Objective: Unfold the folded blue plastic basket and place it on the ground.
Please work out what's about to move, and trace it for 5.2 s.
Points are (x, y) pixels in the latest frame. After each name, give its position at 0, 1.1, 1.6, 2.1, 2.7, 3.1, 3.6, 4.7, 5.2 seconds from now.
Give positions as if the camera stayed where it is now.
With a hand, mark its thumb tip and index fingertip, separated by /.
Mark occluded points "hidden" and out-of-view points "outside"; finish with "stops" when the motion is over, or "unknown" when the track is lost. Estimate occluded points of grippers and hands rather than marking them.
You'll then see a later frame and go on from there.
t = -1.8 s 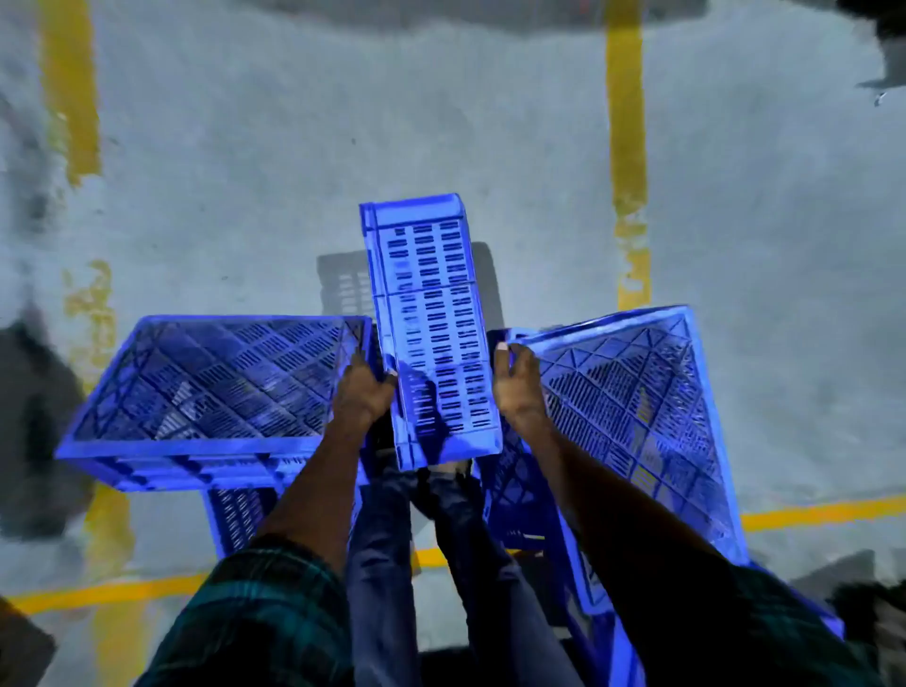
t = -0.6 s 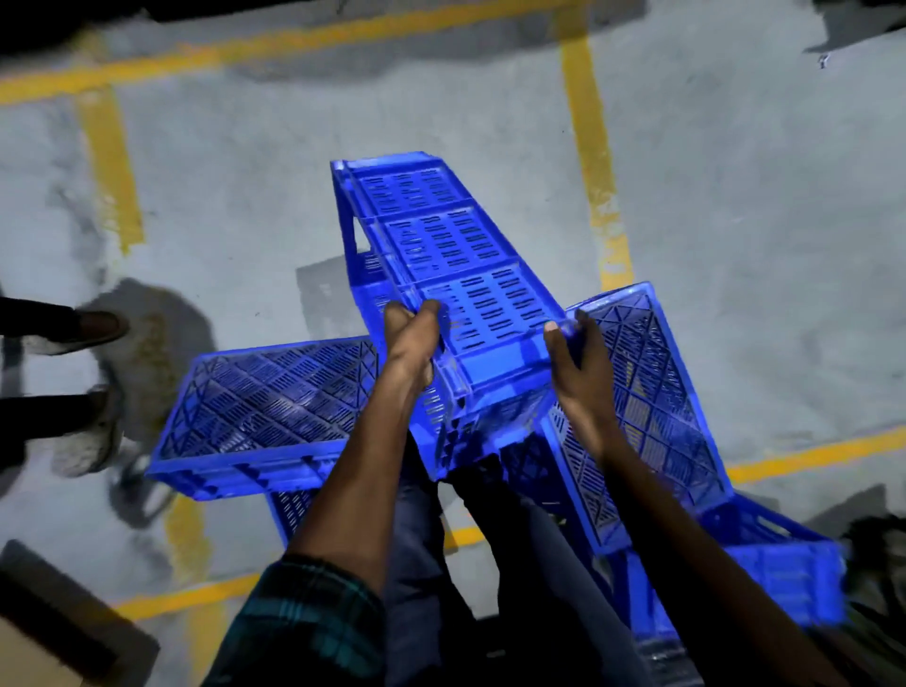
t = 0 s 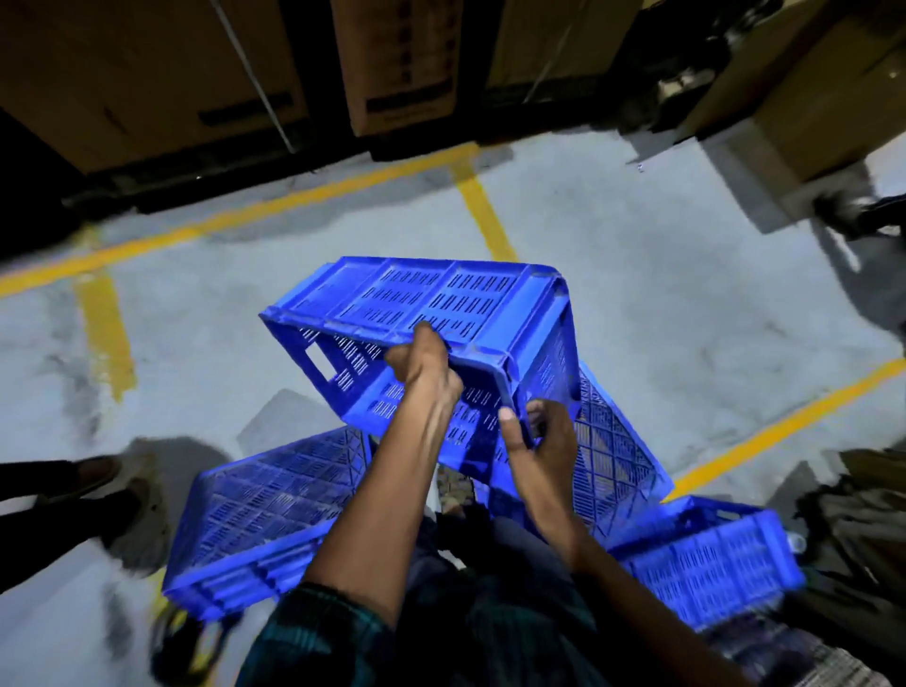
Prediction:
blue plastic basket with solid base: (429, 361) (441, 242) (387, 219) (397, 181) (350, 136) (348, 163) (360, 196) stops
left hand: (428, 331)/(425, 338) (345, 253)/(299, 260) (266, 252)/(243, 273) (262, 177)/(240, 205) (220, 104)/(220, 139) (253, 141)/(253, 164) (291, 188)/(287, 203) (350, 108)/(334, 108) (385, 123)/(387, 120)
right hand: (508, 407)/(526, 412) (523, 180)/(552, 179) (490, 131)/(509, 109) (512, 67)/(524, 71) (421, 71)/(439, 68) (402, 116)/(422, 106) (403, 164)/(411, 153) (401, 117)/(414, 111) (447, 186)/(469, 189)

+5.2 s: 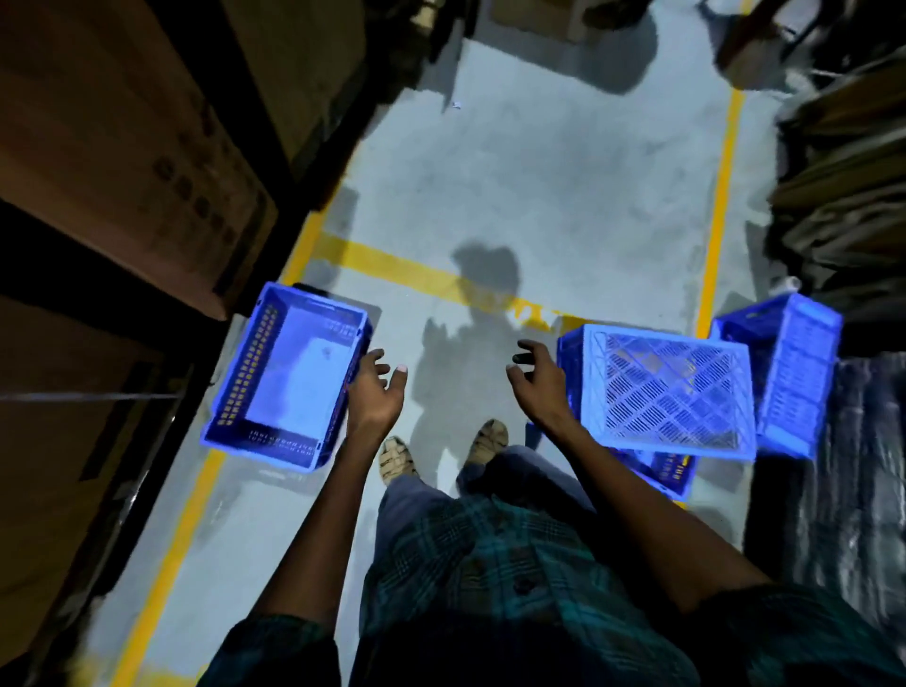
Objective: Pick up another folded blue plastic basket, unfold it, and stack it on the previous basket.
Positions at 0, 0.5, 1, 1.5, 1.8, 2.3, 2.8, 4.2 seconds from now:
blue plastic basket with lattice base: (660, 392) (660, 392) (660, 392) (667, 392) (660, 394) (682, 356) (576, 312) (362, 312)
left hand: (401, 370)/(383, 358) (605, 385)/(590, 372) (651, 385)/(633, 377) (609, 379)/(584, 374) (601, 379)/(579, 385) (614, 337)/(595, 345) (487, 360)/(481, 378) (361, 353)/(373, 387)
right hand: (512, 367)/(520, 346) (667, 410)/(669, 400) (709, 418)/(710, 413) (677, 424)/(661, 450) (670, 431)/(671, 456) (701, 397)/(706, 416) (617, 351)/(632, 355) (488, 300)/(495, 328)

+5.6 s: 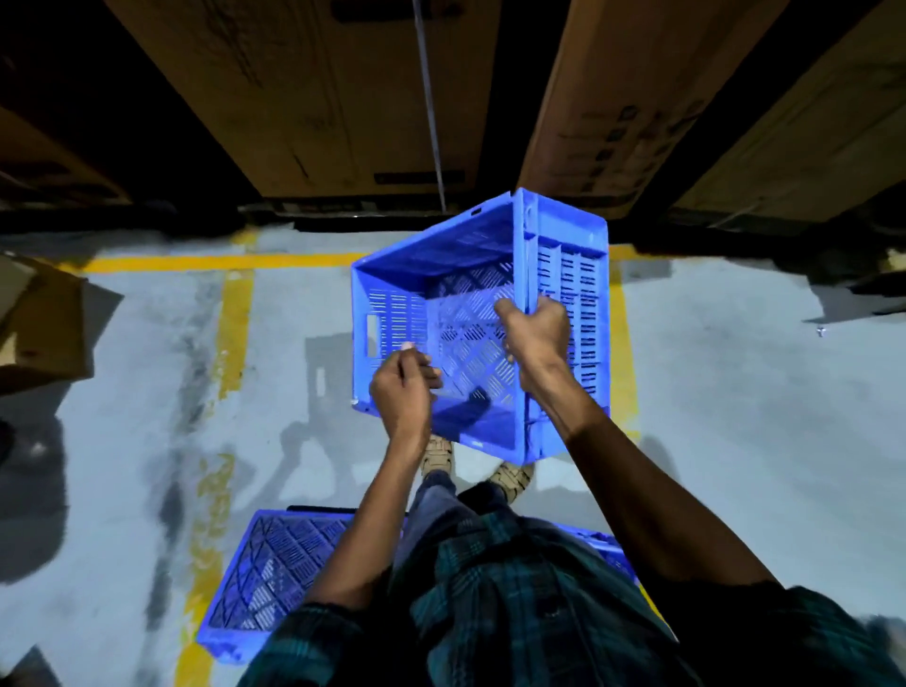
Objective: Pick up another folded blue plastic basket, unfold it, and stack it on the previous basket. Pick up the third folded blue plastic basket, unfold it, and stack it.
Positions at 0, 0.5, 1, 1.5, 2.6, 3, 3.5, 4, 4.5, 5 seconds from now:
blue plastic basket with lattice base: (478, 329) (464, 353) (477, 334) (549, 324) (501, 247) (498, 255) (498, 254) (501, 233) stops
left hand: (406, 350)/(427, 365) (364, 344)/(326, 359) (361, 326)/(348, 342) (434, 319)/(422, 335) (436, 246)/(426, 255) (432, 263)/(415, 262) (442, 273)/(420, 268) (499, 276)/(492, 271) (569, 353)/(574, 349) (634, 521)/(639, 521)
right hand: (500, 304)/(512, 319) (529, 359)/(547, 371) (606, 308)/(616, 340) (673, 287)/(677, 301) (569, 242)/(577, 236) (566, 261)/(582, 236) (557, 267)/(581, 252) (565, 284)/(582, 275) (612, 421)/(635, 418) (666, 668)/(668, 670)

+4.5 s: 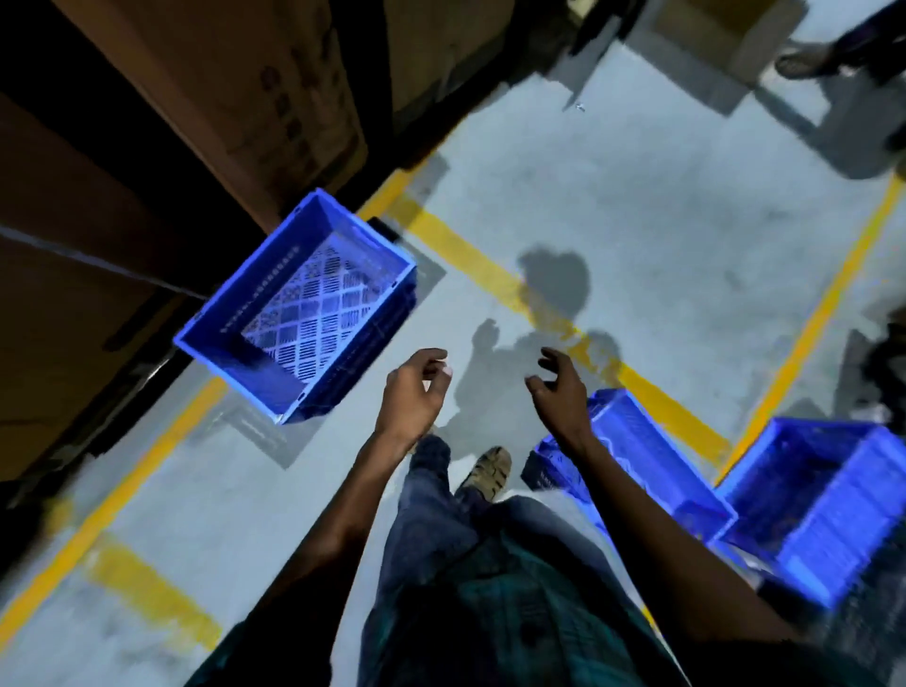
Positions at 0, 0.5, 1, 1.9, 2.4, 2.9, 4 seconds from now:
blue plastic basket with lattice base: (637, 475) (637, 475) (637, 475) (645, 494) (618, 481) (643, 504) (584, 417)
left hand: (450, 371)/(450, 360) (629, 460)/(631, 449) (756, 493)/(749, 480) (653, 465)/(638, 448) (621, 444)/(600, 430) (632, 446)/(620, 433) (462, 407)/(433, 394)
right hand: (535, 379)/(547, 354) (741, 527)/(739, 516) outside (717, 574)/(723, 580) (692, 551)/(694, 565) (731, 591)/(730, 603) (809, 502)/(800, 488)

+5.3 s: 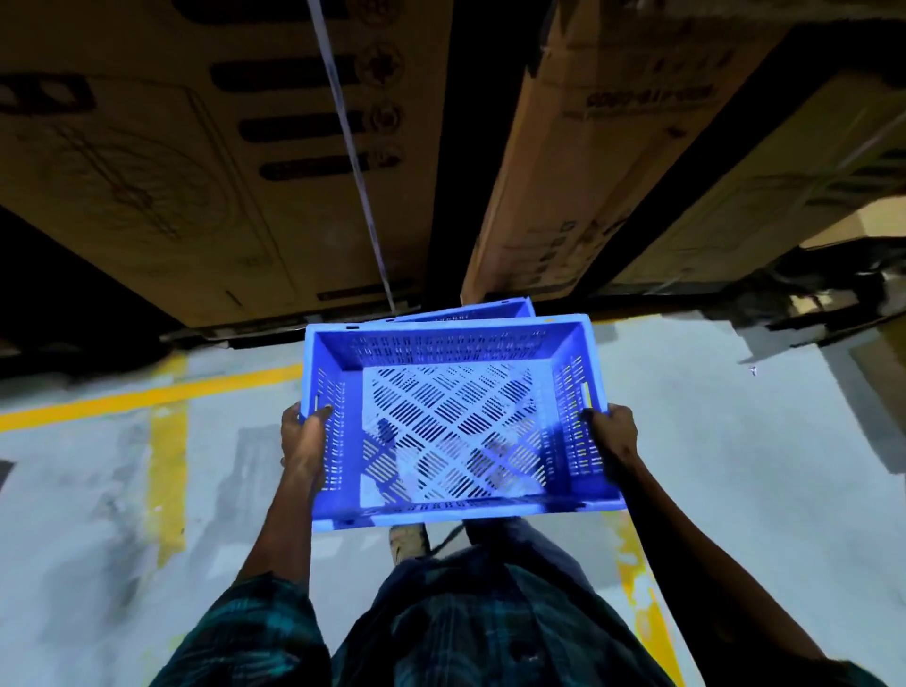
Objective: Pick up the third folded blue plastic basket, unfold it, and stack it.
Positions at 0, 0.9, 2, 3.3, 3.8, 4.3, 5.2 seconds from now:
blue plastic basket with lattice base: (457, 422) (488, 324) (482, 327) (475, 329) (473, 330) (476, 324) (494, 362)
left hand: (332, 407)/(313, 403) (393, 342)/(390, 345) (398, 347)/(390, 345) (396, 347)/(385, 343) (397, 348)/(383, 348) (421, 373)/(394, 365) (609, 550)/(623, 541)
right hand: (583, 417)/(585, 426) (577, 315)/(579, 324) (573, 329)/(576, 329) (560, 342)/(568, 337) (549, 347)/(565, 339) (549, 369)/(566, 357) outside

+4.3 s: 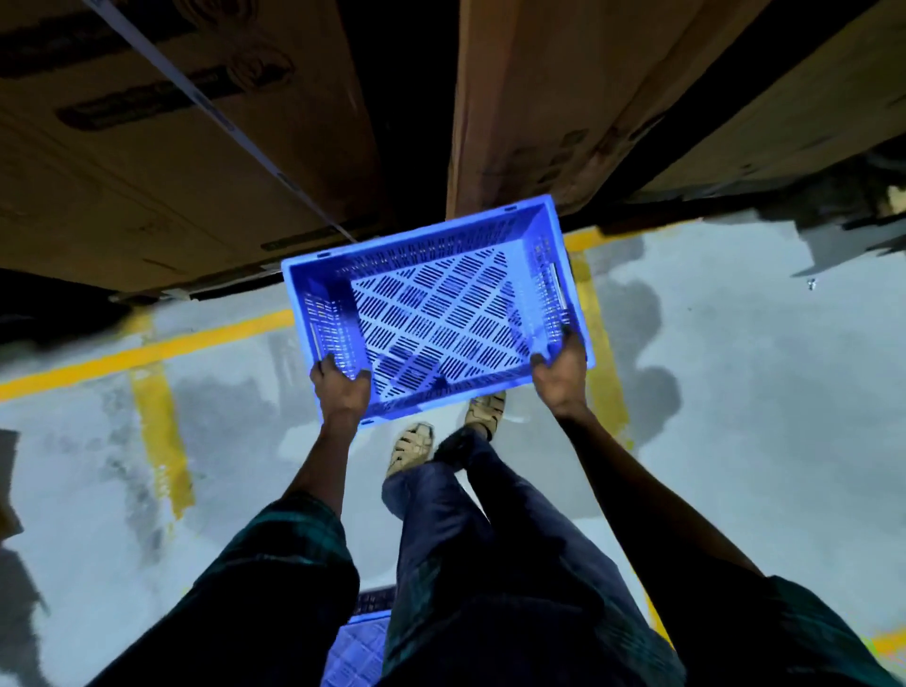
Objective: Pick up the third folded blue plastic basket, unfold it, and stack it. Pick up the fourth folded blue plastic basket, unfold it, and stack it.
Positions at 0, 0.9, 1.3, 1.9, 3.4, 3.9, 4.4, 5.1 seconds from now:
blue plastic basket with lattice base: (436, 312) (453, 298) stops
left hand: (372, 376)/(341, 363) (577, 678)/(599, 654) outside outside outside outside outside outside
right hand: (537, 362)/(561, 339) outside outside outside outside outside outside outside

